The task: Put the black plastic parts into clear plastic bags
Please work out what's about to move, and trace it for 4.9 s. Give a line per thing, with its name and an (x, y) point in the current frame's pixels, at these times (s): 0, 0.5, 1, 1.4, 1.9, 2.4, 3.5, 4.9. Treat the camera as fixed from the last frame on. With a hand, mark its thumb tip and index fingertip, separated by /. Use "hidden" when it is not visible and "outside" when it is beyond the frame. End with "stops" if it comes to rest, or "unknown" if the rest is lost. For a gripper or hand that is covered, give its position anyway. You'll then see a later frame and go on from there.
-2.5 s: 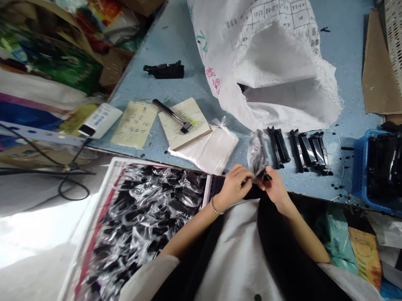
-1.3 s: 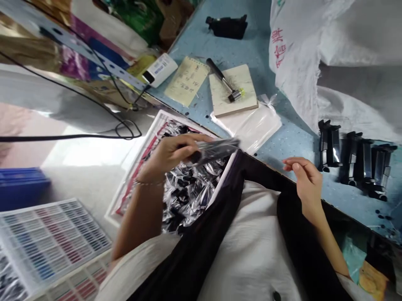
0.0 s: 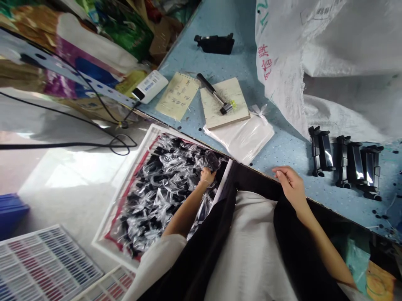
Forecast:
black plastic part: (321, 150) (321, 150) (316, 150) (330, 158) (286, 140) (255, 127) (270, 162) (290, 154)
clear plastic bag: hidden hidden hidden (253, 140) (250, 140) (241, 143) (256, 139) (290, 149)
left hand: (214, 171)/(210, 169) (209, 167)/(199, 163) (236, 170)/(237, 170) (251, 137)/(246, 138) (247, 133)/(241, 138) (236, 129)/(234, 130) (247, 154)/(265, 141) (282, 170)/(295, 157)
right hand: (278, 172)/(273, 173) (277, 176)/(271, 176) (312, 164)/(326, 153) (326, 177)/(318, 163) (289, 156)/(280, 150) (261, 139)/(262, 140) (279, 168)/(269, 171) (298, 166)/(294, 165)

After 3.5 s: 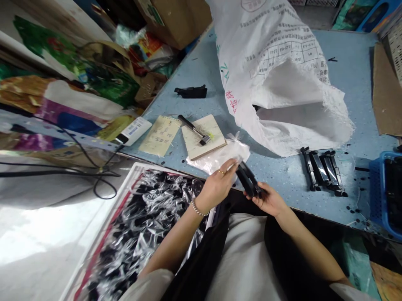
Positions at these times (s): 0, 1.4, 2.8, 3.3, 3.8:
black plastic part: (248, 180) (265, 169) hidden (170, 263) hidden
clear plastic bag: (232, 161) (264, 164) hidden (171, 259) hidden
left hand: (227, 177)/(240, 162) (262, 184)/(269, 171) unknown
right hand: (256, 184)/(249, 188) (273, 179)/(271, 178) (264, 182)/(264, 179) (263, 183)/(263, 181) (308, 179)/(312, 165)

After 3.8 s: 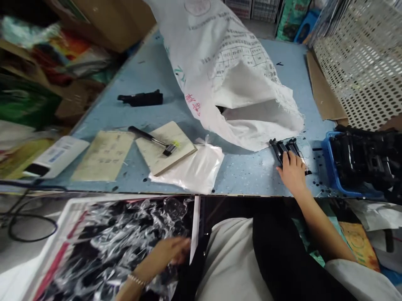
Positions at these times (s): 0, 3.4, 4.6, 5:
black plastic part: (296, 154) (278, 170) (229, 164) (244, 163)
clear plastic bag: hidden hidden (205, 167) (211, 159)
left hand: (196, 228)/(196, 235) (181, 222)/(187, 219) (208, 169)/(207, 174) (214, 173)/(221, 161)
right hand: (280, 166)/(281, 153) (291, 171)/(279, 170) (229, 172)/(230, 171) (245, 169)/(245, 168)

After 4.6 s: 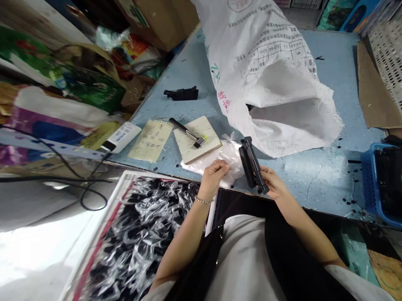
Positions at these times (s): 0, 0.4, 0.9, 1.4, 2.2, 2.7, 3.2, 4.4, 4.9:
black plastic part: (252, 165) (266, 166) (264, 185) (260, 178) (272, 183) (144, 205) (153, 217) (157, 265) hidden
clear plastic bag: (228, 163) (234, 156) (237, 161) (240, 160) (275, 180) (149, 202) (153, 214) (156, 261) hidden
left hand: (230, 165)/(229, 170) (235, 170)/(243, 160) (242, 178)/(253, 162) (232, 179)/(240, 166) (258, 187)/(269, 176) (131, 217)/(135, 209) (154, 211)/(148, 215) (162, 260)/(155, 264) unknown
right hand: (251, 172)/(251, 171) (267, 172)/(266, 170) (264, 187)/(259, 179) (261, 185)/(259, 167) (264, 191)/(264, 197) (260, 174)/(261, 172) (258, 177)/(260, 172) (258, 177)/(261, 171) (260, 179)/(260, 177)

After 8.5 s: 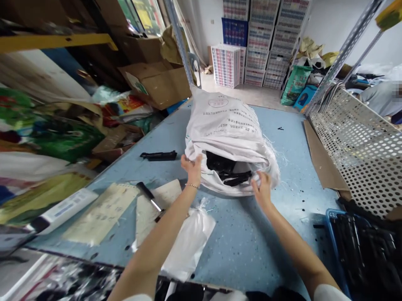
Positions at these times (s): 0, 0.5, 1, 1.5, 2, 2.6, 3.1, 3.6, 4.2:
white woven sack: (227, 142) (229, 139) (236, 137) (234, 138) (231, 136) stops
black plastic part: hidden hidden (248, 174) (250, 181) (256, 226) (248, 251) (247, 243) (238, 241) (243, 255)
left hand: (204, 158)/(189, 155) (214, 156)/(214, 156) (208, 168)/(204, 162) (228, 161)/(232, 151) (251, 224)/(265, 215) (253, 242)/(254, 240) (241, 218)/(252, 225) (249, 241)/(244, 227) (243, 213)/(244, 207)
right hand: (251, 181)/(255, 172) (262, 152)/(258, 152) (279, 161)/(280, 162) (255, 188)/(257, 179) (269, 235)/(248, 250) (260, 232)/(258, 236) (243, 277)/(251, 273) (258, 216)/(254, 214) (257, 191)/(254, 185)

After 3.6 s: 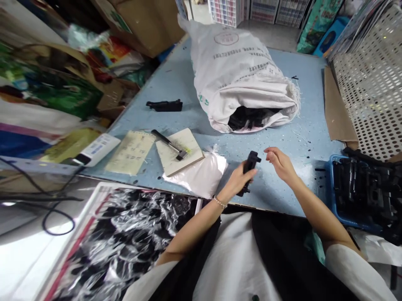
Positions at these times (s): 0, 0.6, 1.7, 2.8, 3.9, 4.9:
black plastic part: (249, 172) (252, 183) stops
black plastic part: hidden (263, 124) (244, 163) (257, 179) (257, 179) hidden
black plastic part: hidden hidden hidden (255, 156) (245, 181) hidden
black plastic part: hidden hidden hidden hidden (253, 146) (249, 160)
left hand: (259, 170)/(254, 164) (254, 150)/(254, 148) (246, 159)/(248, 158) (259, 156)/(256, 146) (241, 140)/(253, 142) (250, 141)/(252, 147)
right hand: (268, 151)/(263, 153) (267, 134)/(264, 131) (255, 143)/(255, 147) (267, 148)/(264, 157) (259, 155)/(251, 164) (248, 183)/(253, 184)

